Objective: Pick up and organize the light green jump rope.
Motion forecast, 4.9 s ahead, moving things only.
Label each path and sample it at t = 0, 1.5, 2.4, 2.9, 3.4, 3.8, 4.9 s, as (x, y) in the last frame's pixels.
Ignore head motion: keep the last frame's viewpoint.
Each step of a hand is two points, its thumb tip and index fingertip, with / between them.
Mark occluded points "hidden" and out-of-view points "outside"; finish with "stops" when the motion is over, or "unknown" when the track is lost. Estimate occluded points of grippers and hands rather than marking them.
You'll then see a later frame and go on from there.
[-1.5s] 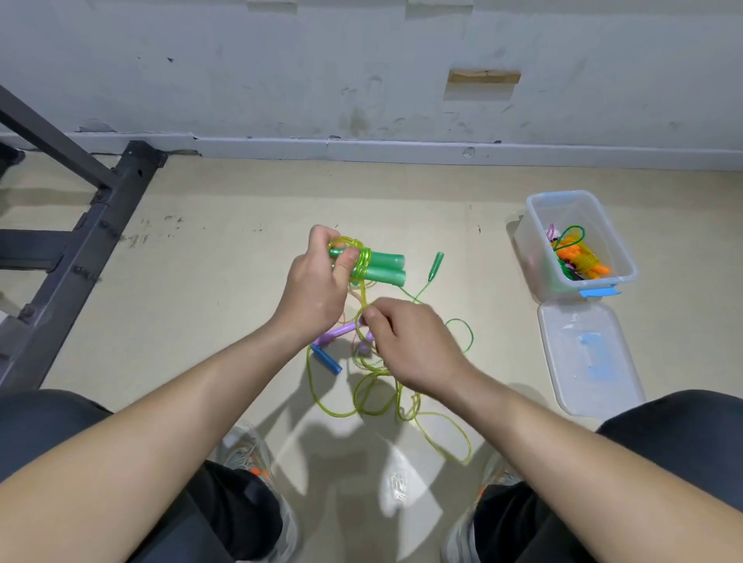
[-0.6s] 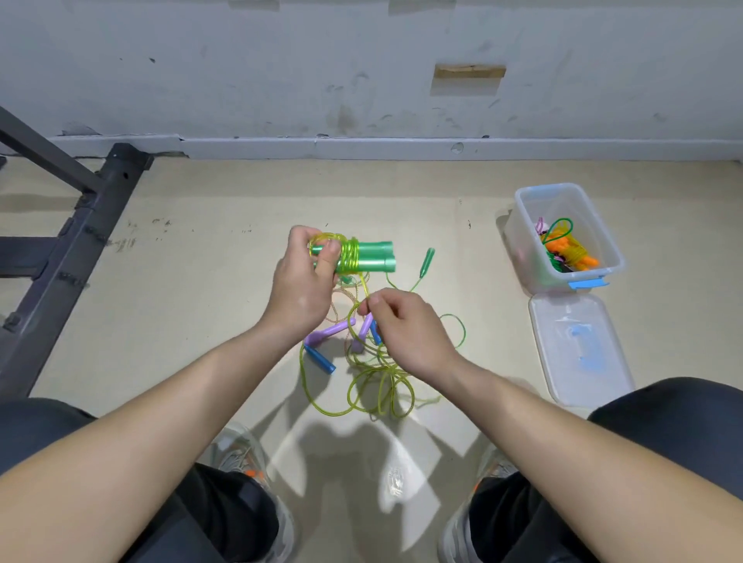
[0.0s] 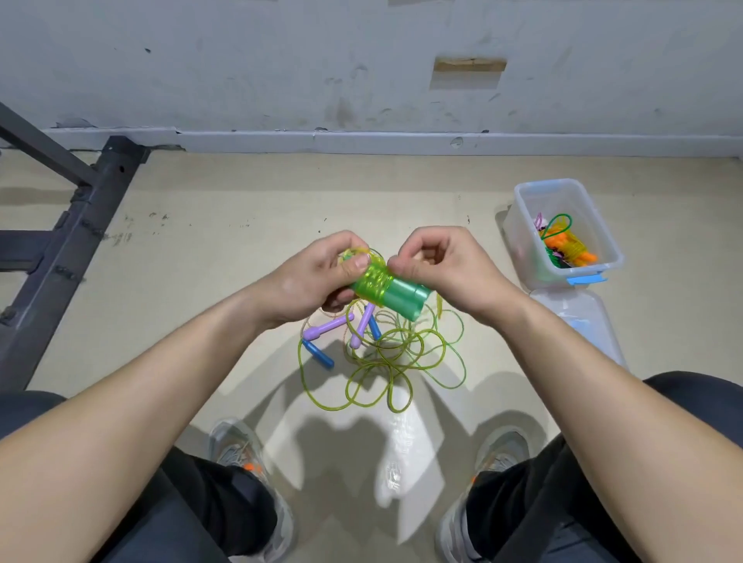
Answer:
light green jump rope: (378, 283) (340, 257) (356, 266) (367, 299) (369, 275) (372, 274) (373, 309)
left hand: (373, 257)/(367, 269) (321, 240)/(313, 240) (332, 247)/(332, 255) (353, 273)/(350, 283) (346, 253)/(347, 265) (350, 255)/(350, 266) (397, 300)/(386, 298)
right hand: (382, 265)/(397, 269) (363, 294)/(372, 322) (383, 286)/(373, 305) (386, 299)/(395, 295) (404, 259)/(417, 269) (408, 267)/(413, 272) (386, 273)/(402, 282)

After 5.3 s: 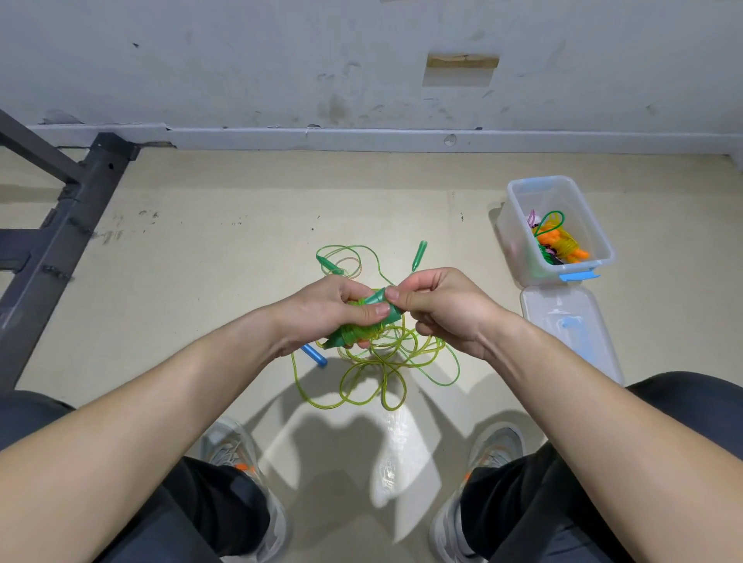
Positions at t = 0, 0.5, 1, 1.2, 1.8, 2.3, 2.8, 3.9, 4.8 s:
light green jump rope: (363, 326) (366, 307) (374, 293) (373, 295) (371, 312) (371, 287) (367, 262) (371, 260) (375, 300)
left hand: (398, 307)/(385, 322) (394, 288)/(386, 293) (401, 300)/(392, 296) (398, 300)/(392, 298) (372, 292)/(366, 281) (358, 286)/(397, 277) (358, 270)/(357, 247) (353, 269)/(362, 255) (364, 260)/(359, 269)
right hand: (381, 294)/(391, 303) (390, 277)/(392, 282) (398, 289)/(399, 293) (396, 293)/(396, 299) (383, 311)/(382, 311) (391, 284)/(391, 286) (384, 288)/(373, 305) (388, 296)/(374, 276) (392, 260)/(374, 263)

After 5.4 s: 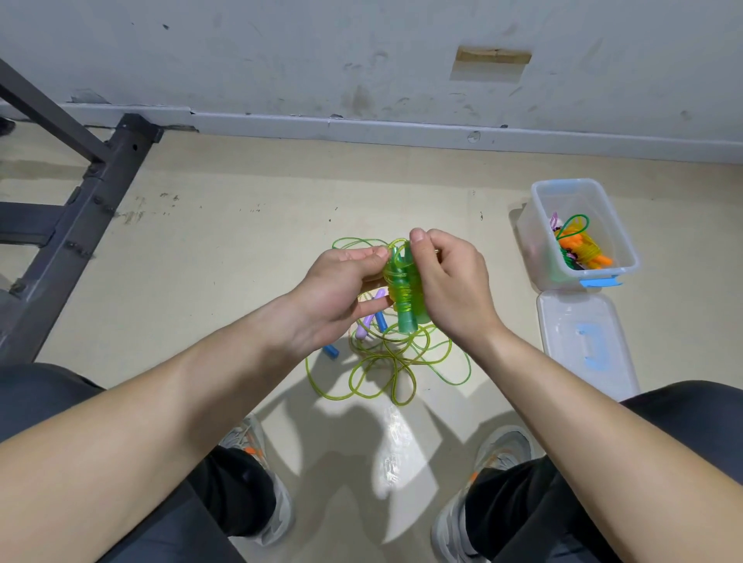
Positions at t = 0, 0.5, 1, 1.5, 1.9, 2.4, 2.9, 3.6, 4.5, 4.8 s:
light green jump rope: (404, 288) (403, 283) (415, 277) (402, 290) (406, 302) (415, 308) (411, 321) (397, 306) (411, 280) (408, 291)
left hand: (389, 255)/(400, 261) (388, 258)/(397, 252) (403, 256)/(407, 252) (391, 264)/(399, 257) (390, 278)/(392, 270) (397, 280)/(397, 277) (398, 295)/(394, 296) (399, 269)/(394, 285) (367, 249)/(372, 257) (356, 257)/(361, 246)
right hand: (415, 230)/(431, 273) (422, 235)/(426, 271) (452, 230)/(445, 263) (411, 249)/(425, 272) (400, 263)/(424, 283) (402, 275)/(431, 286) (403, 289)/(424, 306) (402, 268)/(419, 296) (382, 282)/(407, 274) (383, 296)/(405, 285)

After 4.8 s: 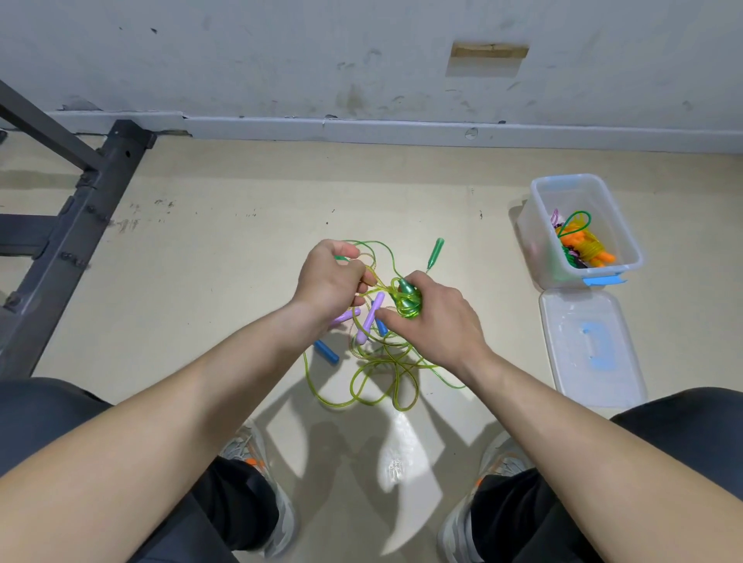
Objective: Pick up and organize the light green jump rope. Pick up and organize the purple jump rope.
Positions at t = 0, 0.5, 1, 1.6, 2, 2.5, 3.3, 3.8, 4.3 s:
light green jump rope: (406, 300) (406, 311) (440, 273) (610, 219) (594, 239) (578, 241) (580, 252) stops
left hand: (352, 266)/(357, 254) (346, 270)/(343, 267) (405, 230)/(407, 229) (566, 191)/(576, 186) (570, 215)/(579, 214) (544, 216)/(554, 217) (458, 267)/(464, 268) (384, 342)/(384, 337) (385, 345)/(377, 345)
right hand: (380, 306)/(403, 293) (384, 306)/(403, 303) (420, 271)/(437, 283) (602, 241)/(611, 220) (592, 251)/(601, 244) (587, 251)/(592, 243) (503, 252)/(504, 253) (432, 340)/(430, 342) (412, 335)/(405, 330)

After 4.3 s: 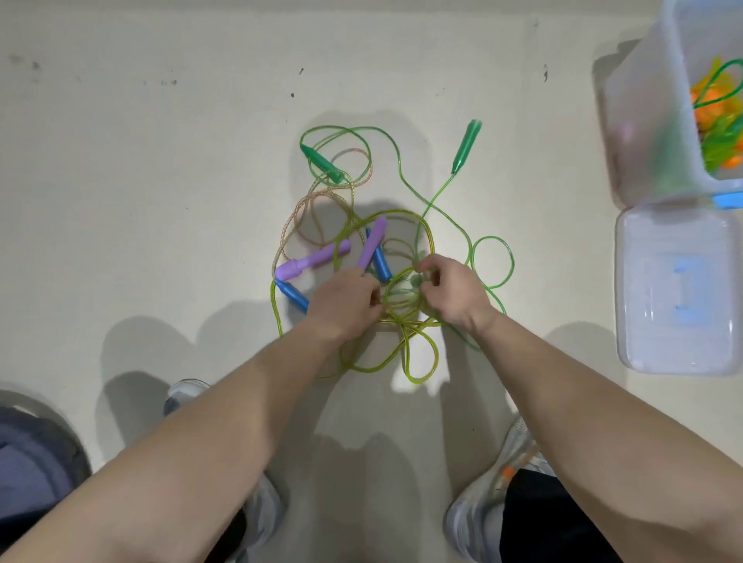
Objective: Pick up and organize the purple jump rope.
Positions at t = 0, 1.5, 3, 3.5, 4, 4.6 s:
purple-handled jump rope: (383, 290) (418, 223) (373, 250) (378, 215) (382, 164) (366, 247)
left hand: (387, 302)/(375, 301) (544, 429)/(485, 402) (335, 310)/(369, 344) (309, 184)/(344, 275) (283, 4)/(341, 22) (264, 194)/(283, 232)

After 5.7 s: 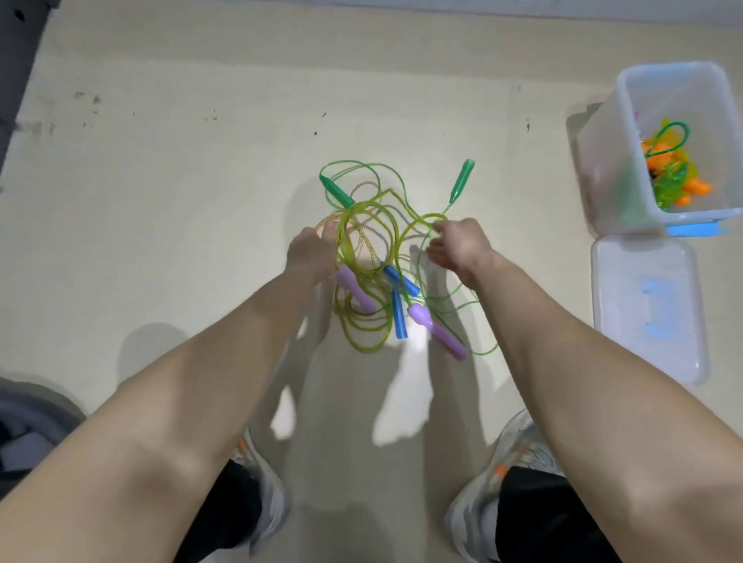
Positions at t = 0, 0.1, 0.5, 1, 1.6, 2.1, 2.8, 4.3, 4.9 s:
purple-handled jump rope: (377, 265) (375, 263) (376, 262) (398, 252) (376, 364) (375, 486) (262, 207) (403, 442) (411, 426)
left hand: (329, 226)/(320, 247) (321, 238)/(311, 236) (369, 253)/(366, 275) (386, 261)/(376, 259) (395, 344)/(389, 304) outside/(427, 468) (124, 225)/(181, 185) (425, 319)/(445, 372) (423, 333)/(455, 370)
right hand: (434, 223)/(433, 237) (441, 256)/(438, 269) (421, 325)/(425, 314) (460, 255)/(443, 266) (400, 358)/(408, 377) (447, 499)/(412, 432) (601, 240)/(589, 288) (427, 353)/(467, 420) (427, 367)/(454, 325)

